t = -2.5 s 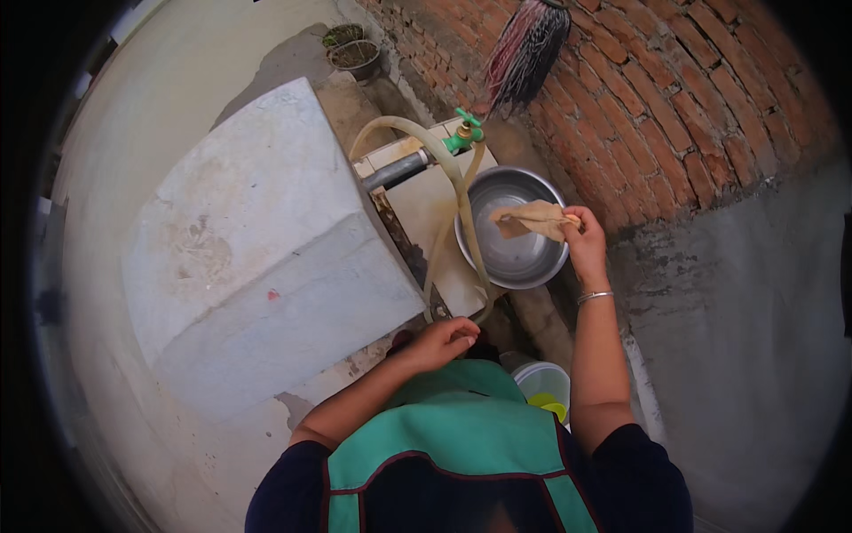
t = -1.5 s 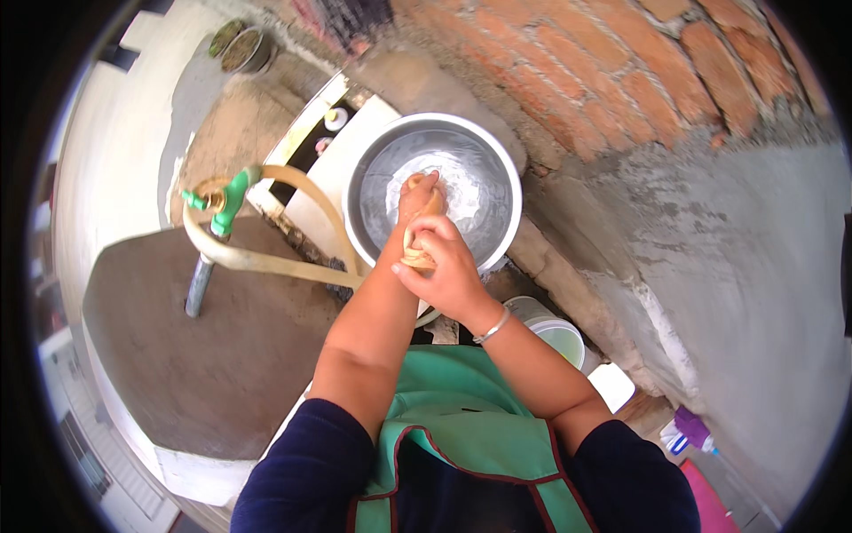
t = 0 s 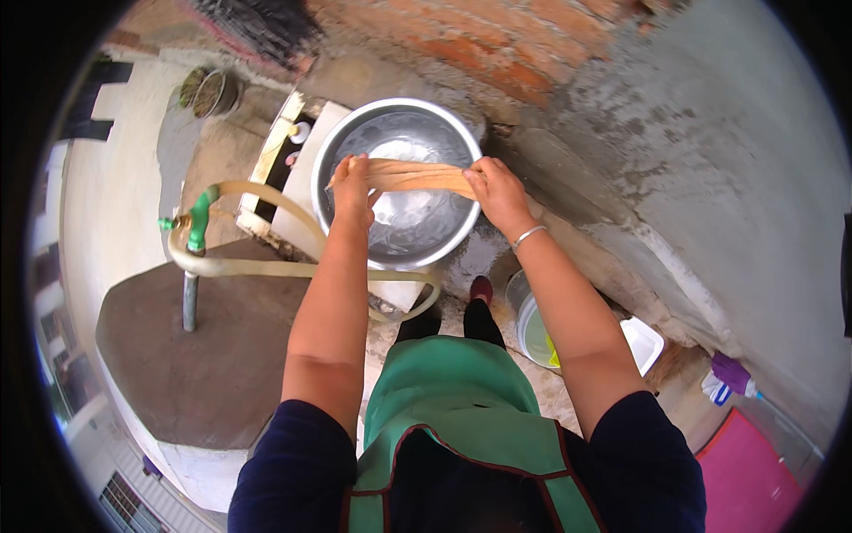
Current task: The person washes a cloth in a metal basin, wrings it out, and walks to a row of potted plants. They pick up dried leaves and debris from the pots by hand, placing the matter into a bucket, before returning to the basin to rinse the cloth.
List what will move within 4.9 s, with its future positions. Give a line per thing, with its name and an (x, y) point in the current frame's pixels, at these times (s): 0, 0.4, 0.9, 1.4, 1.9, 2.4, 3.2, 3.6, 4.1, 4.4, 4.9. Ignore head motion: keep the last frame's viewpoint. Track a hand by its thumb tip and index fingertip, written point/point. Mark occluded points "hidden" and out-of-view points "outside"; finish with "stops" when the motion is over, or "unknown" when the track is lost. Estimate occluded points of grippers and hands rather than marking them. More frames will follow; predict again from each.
light orange cloth: (415, 177) (390, 184) (401, 163) (592, 117) (701, 187) hidden hidden (602, 228) (334, 472) (313, 526) (256, 519)
left hand: (362, 156)/(356, 155) (383, 208)/(380, 186) (381, 137)/(400, 152) (611, 133)/(609, 133) (688, 182)/(717, 172) (756, 336)/(747, 318) (772, 245)/(779, 232) (599, 269)/(590, 221) (334, 486)/(328, 464) (308, 531)/(301, 524) (255, 524)/(250, 518)
right hand: (467, 174)/(477, 173) (413, 192)/(410, 171) (396, 155)/(392, 140) (651, 172)/(653, 139) (685, 215)/(681, 178) (783, 296)/(795, 273) (757, 281)/(757, 269) (630, 248)/(632, 228) (341, 474)/(322, 458) (322, 525)/(317, 518) (256, 517)/(251, 515)

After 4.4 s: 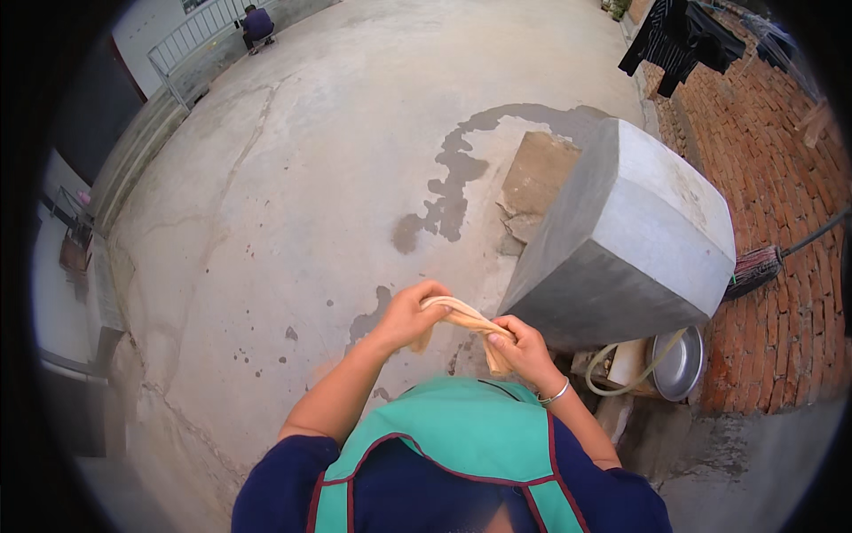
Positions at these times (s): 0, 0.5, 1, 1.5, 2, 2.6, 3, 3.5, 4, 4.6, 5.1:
light orange cloth: (462, 317) (343, 174) (359, 64) (425, 19) outside outside outside outside outside outside outside
left hand: (444, 304)/(447, 291) (332, 168)/(338, 162) (343, 63)/(346, 62) (412, 26)/(417, 23) outside outside outside outside outside outside outside
right hand: (491, 337)/(491, 329) (358, 180)/(347, 168) (361, 59)/(361, 56) (432, 5)/(432, 7) outside outside outside outside outside outside outside

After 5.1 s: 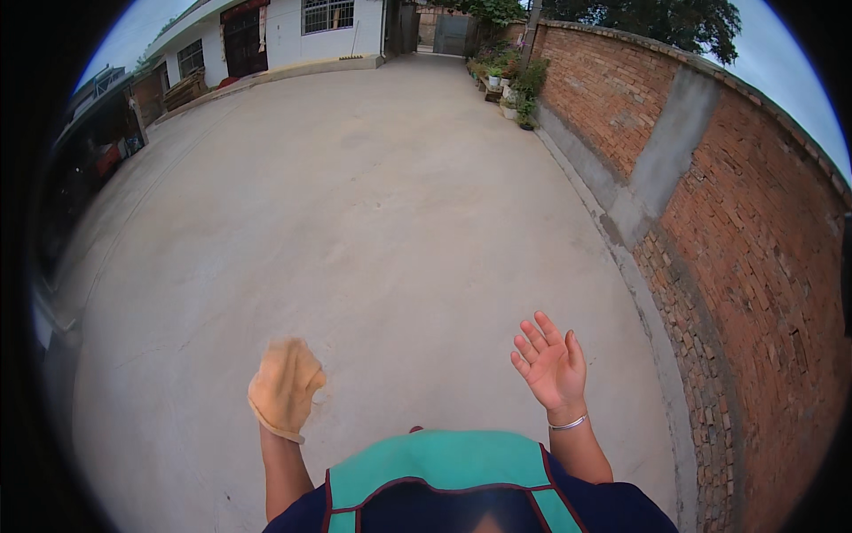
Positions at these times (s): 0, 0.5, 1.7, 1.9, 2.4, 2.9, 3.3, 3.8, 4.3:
light orange cloth: (285, 386) (407, 182) (424, 73) (418, 70) (427, 61) (416, 56) (424, 51) (418, 49) (429, 46)
left hand: (326, 376)/(326, 368) (397, 168)/(404, 161) (415, 71)/(417, 70) (413, 68)/(414, 67) (422, 59)/(423, 58) (413, 54)/(414, 54) (419, 50)/(420, 50) (415, 48)/(416, 48) (426, 45)/(426, 45)
right hand: (571, 331)/(540, 315) (522, 160)/(511, 155) (461, 66)/(457, 66) (457, 64)/(453, 64) (458, 59)/(456, 59) (445, 52)/(442, 53) stops

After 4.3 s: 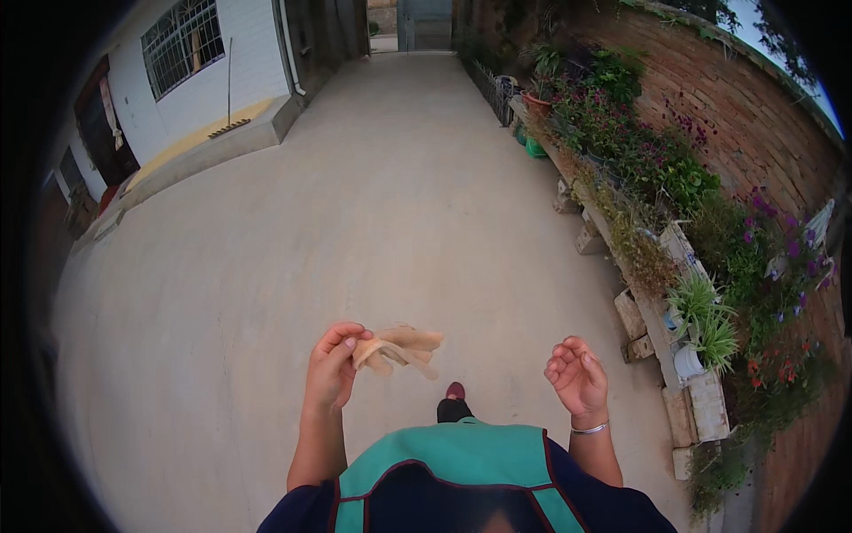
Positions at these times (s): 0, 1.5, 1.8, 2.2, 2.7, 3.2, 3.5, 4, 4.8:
light orange cloth: (397, 350) (424, 61) (451, 46) (464, 41) (474, 38) (493, 55) (497, 59) (495, 65) (489, 56)
left hand: (350, 338)/(359, 329) (418, 56)/(420, 56) (446, 43)/(448, 43) (458, 38)/(459, 38) (470, 36)/(472, 36) (492, 53)/(493, 54) (494, 58)/(496, 59) (493, 64)/(495, 65) (485, 54)/(486, 55)
right hand: (587, 353)/(570, 341) (474, 54)/(470, 54) (489, 47)/(486, 47) (489, 40)/(487, 39) (495, 39)/(493, 39) (503, 64)/(502, 65) (503, 80)/(502, 80) stops

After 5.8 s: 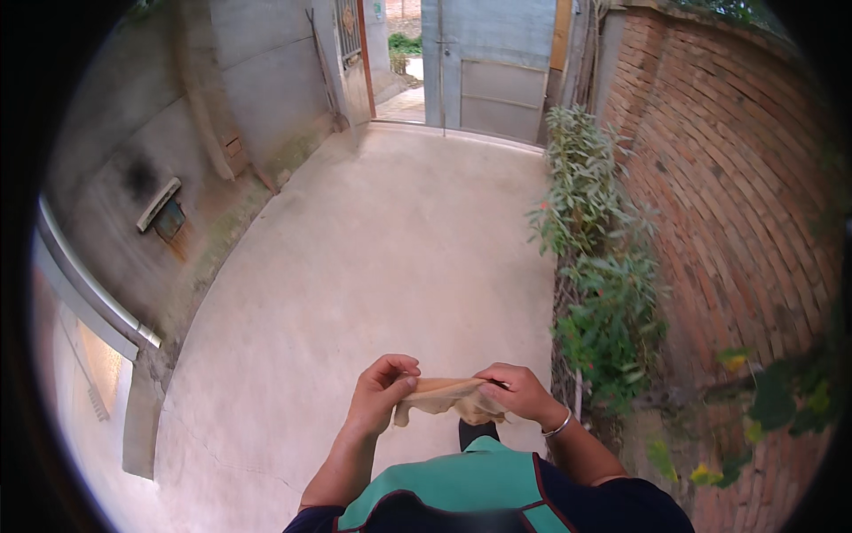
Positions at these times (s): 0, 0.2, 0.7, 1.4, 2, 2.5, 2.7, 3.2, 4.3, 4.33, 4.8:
light orange cloth: (446, 398) (409, 284) (364, 157) (354, 93) (353, 81) (344, 74) (340, 75) (341, 74) (402, 63) (404, 63) (413, 63)
metal gate door: (353, 64) (353, 64) (353, 64) (353, 64) (353, 64) (353, 64) (353, 64) (351, 49) (394, 34) (395, 34) (404, 34)
left hand: (412, 378)/(414, 366) (386, 268)/(384, 257) (349, 149)/(350, 152) (349, 89)/(351, 90) (347, 79)/(349, 80) (334, 74)/(335, 74) (333, 72)/(334, 72) (341, 71)/(341, 71) (402, 58)/(403, 58) (403, 58)/(404, 58) (414, 55)/(416, 56)
right hand: (483, 388)/(476, 381) (438, 276)/(437, 277) (383, 142)/(384, 147) (366, 87)/(361, 90) (362, 77)/(358, 77) (345, 70)/(342, 71) (341, 71)/(338, 73) (341, 72)/(341, 74) (402, 61)/(407, 60) (404, 61)/(409, 60) (414, 60)/(414, 61)

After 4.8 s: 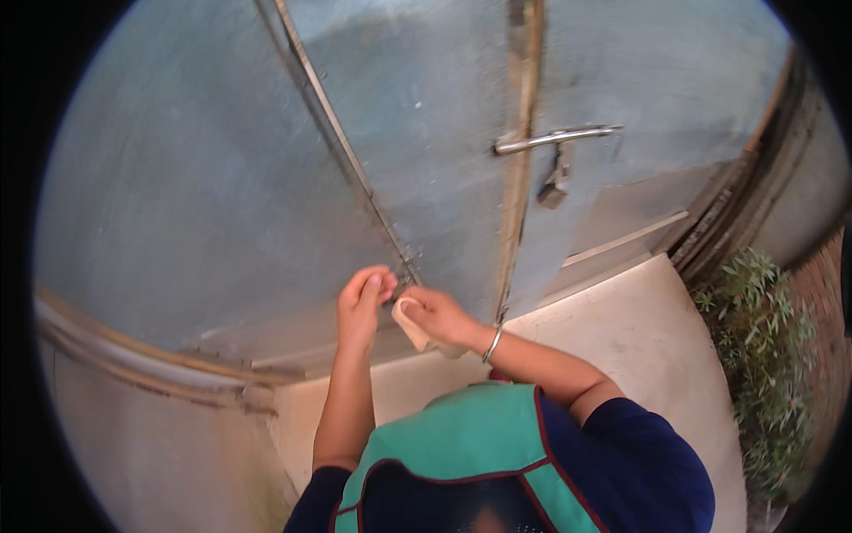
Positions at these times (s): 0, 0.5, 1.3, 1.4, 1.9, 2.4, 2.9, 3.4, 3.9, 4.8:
light orange cloth: (415, 329) (401, 295) (422, 505) outside outside hidden hidden hidden hidden hidden
metal gate door: (206, 200) (235, 218) (235, 218) (235, 218) hidden hidden hidden hidden hidden hidden
left hand: (376, 274)/(386, 269) (370, 248)/(379, 246) (440, 499)/(400, 503) outside unknown
right hand: (405, 308)/(402, 303) (390, 262)/(384, 273) (411, 495)/(395, 499) outside outside unknown

